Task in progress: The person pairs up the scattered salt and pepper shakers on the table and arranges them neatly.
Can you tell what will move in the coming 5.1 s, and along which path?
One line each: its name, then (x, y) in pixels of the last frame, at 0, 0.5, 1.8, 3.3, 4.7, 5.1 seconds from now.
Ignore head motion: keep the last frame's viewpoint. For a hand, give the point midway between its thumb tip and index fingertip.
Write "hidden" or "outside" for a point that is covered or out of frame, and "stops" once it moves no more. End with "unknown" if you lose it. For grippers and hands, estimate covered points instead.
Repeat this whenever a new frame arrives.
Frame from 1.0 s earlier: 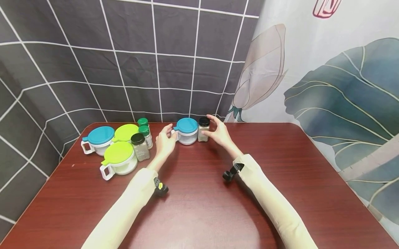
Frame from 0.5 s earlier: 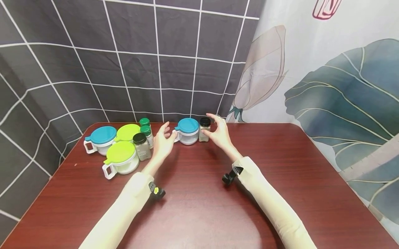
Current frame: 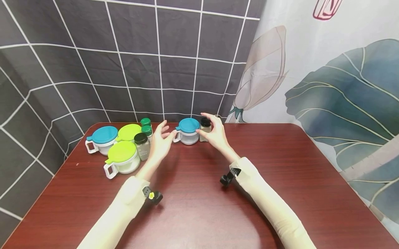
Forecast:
left hand: (172, 125) (163, 123) (135, 128) (117, 135) (112, 151) (113, 154)
right hand: (201, 122) (194, 121) (170, 127) (157, 127) (152, 131) (151, 132)

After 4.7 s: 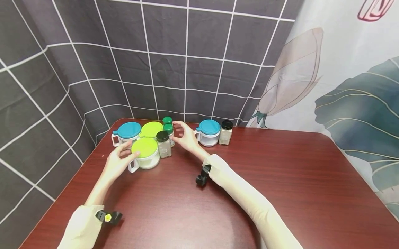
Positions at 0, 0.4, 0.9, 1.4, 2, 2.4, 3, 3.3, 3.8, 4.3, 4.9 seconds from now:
small shaker with green cap: (169, 135) (169, 135) (169, 135) (169, 135) (171, 136) (175, 137) (177, 138) stops
left hand: (135, 147) (136, 150) (135, 153) (134, 156) (134, 158) stops
right hand: (173, 130) (172, 131) (172, 132) (173, 132) (174, 133) (177, 134) stops

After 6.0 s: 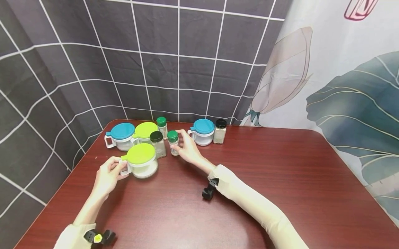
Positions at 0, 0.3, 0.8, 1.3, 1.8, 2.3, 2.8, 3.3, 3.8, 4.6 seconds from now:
white seasoning pot with lime-green lid: (142, 160) (144, 161) (150, 162) (156, 163) (164, 163) (173, 161) (182, 161) (191, 164) (196, 161) (200, 157)
small shaker with green cap: (174, 143) (174, 145) (178, 147) (183, 148) (189, 148) (195, 149) (201, 149) (207, 150) (214, 151) (222, 150)
left hand: (127, 162) (129, 163) (135, 164) (142, 164) (149, 163) (159, 161) (168, 161) (178, 163) (183, 160) (188, 156)
right hand: (174, 140) (175, 142) (179, 144) (184, 145) (189, 146) (196, 147) (202, 147) (209, 148) (216, 149) (224, 148)

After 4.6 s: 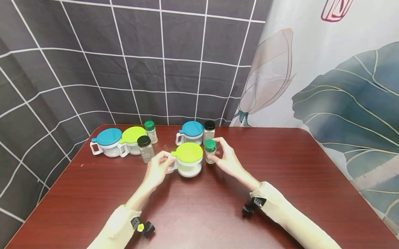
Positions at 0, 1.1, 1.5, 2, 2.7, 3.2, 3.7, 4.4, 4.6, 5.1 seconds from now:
white seasoning pot with lime-green lid: (189, 159) (201, 155) (205, 154) (209, 151) (217, 149) (220, 146) (224, 144) (229, 141) stops
small shaker with green cap: (210, 151) (223, 151) (229, 150) (234, 148) (239, 146) (242, 143) (244, 142) (246, 140) (247, 140) (251, 140)
left hand: (176, 159) (189, 154) (194, 152) (198, 151) (206, 148) (210, 146) (214, 143) (220, 141) stops
right hand: (212, 149) (225, 148) (231, 147) (236, 145) (241, 142) (244, 139) (247, 138) (251, 137) (252, 136) (256, 136)

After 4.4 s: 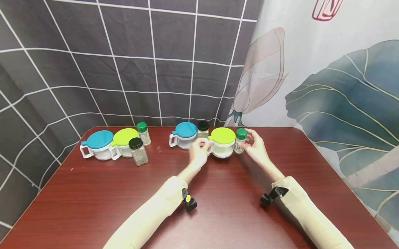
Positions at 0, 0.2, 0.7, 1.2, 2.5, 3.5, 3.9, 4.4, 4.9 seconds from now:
white seasoning pot with lime-green lid: (223, 142) (223, 141) (225, 141) (226, 139) (228, 138) (232, 138) (233, 137) stops
small shaker with green cap: (240, 140) (241, 140) (246, 140) (246, 139) (247, 139) (249, 138) stops
left hand: (214, 142) (215, 142) (217, 141) (219, 140) (220, 139) (224, 138) stops
right hand: (245, 137) (246, 136) (250, 136) (250, 135) (251, 136) (253, 136) stops

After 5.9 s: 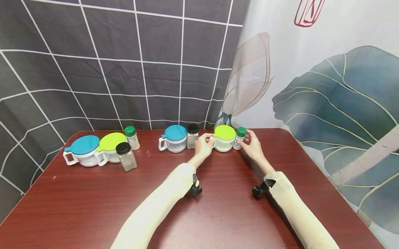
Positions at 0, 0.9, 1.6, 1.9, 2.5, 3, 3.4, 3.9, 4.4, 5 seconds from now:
left hand: (216, 137) (212, 138) (204, 137) (199, 135) (183, 135) (173, 136) (166, 137) (154, 137) (142, 138) (129, 139)
right hand: (245, 136) (248, 133) (242, 134) (239, 133) (226, 133) (217, 134) (209, 135) (199, 136) (189, 137) (179, 141)

